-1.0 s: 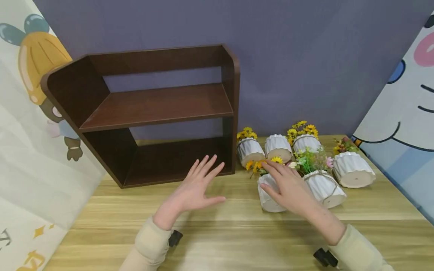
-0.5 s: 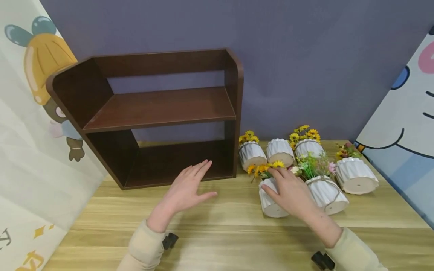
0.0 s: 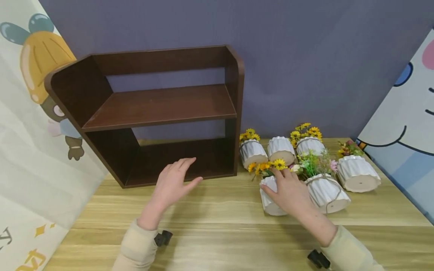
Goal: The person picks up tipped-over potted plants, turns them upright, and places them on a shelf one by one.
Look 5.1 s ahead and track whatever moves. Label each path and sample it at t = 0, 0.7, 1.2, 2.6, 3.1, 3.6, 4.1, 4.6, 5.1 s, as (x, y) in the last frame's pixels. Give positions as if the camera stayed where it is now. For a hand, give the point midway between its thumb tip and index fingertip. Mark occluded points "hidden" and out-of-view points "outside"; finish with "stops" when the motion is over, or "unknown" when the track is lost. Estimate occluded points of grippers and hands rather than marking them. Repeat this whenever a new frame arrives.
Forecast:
white pot with yellow sunflowers: (272, 194) (272, 194) (273, 194) (272, 194) (273, 193) (271, 188) (269, 186) (272, 185) (274, 187)
left hand: (200, 170) (165, 157) (127, 149) (91, 141) (90, 142) (90, 141) (93, 143) stops
right hand: (270, 179) (271, 181) (272, 183) (269, 186) (272, 184) (271, 184) (272, 184) (276, 183) (283, 185)

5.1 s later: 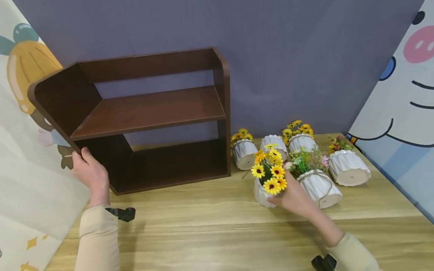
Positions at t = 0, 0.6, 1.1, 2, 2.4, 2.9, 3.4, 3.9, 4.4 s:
white pot with yellow sunflowers: (267, 186) (267, 185) (265, 186) (255, 184) (243, 181) (224, 173) (204, 157) (184, 138) (164, 121)
right hand: (276, 183) (266, 180) (263, 180) (257, 176) (245, 170) (225, 163) (201, 149) (180, 130) (160, 110)

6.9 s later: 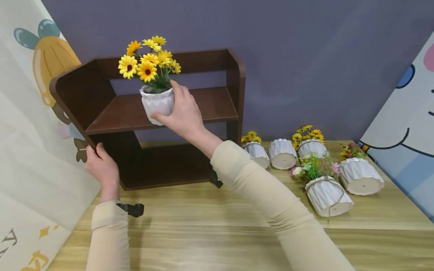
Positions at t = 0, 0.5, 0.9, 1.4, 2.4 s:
left hand: (95, 145) (101, 149) (103, 150) (110, 157) (124, 158)

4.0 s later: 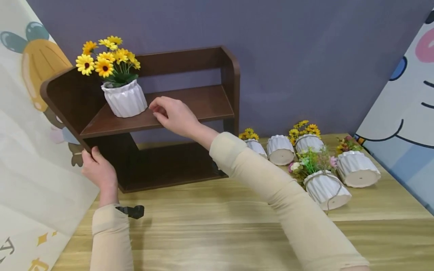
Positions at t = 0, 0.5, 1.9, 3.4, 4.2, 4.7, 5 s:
right hand: (152, 111) (159, 121) (225, 156) (314, 162) (320, 172) (316, 179) (319, 179)

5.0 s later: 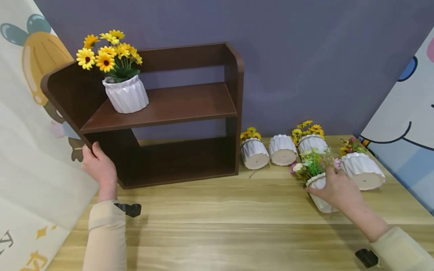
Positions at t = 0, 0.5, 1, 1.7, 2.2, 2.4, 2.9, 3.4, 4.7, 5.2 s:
white pot with mixed roses and daisies: (323, 188) (323, 187) (319, 179) (309, 175) (310, 175) (313, 177) (318, 178) (320, 180) (295, 177) (267, 167)
right hand: (322, 181) (325, 174) (323, 172) (314, 173) (315, 175) (319, 177) (324, 176) (321, 180) (300, 177) (274, 167)

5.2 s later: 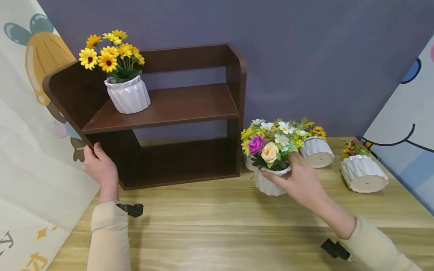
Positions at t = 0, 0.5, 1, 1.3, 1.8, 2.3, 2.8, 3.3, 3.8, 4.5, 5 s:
white pot with mixed roses and daisies: (273, 170) (251, 164) (229, 150) (215, 137) (196, 121) (187, 107) (183, 97) (180, 95) (175, 91) (167, 87) (165, 85)
right hand: (277, 169) (252, 163) (229, 144) (215, 130) (195, 110) (185, 96) (182, 84) (180, 84) (174, 81) (166, 76) (165, 72)

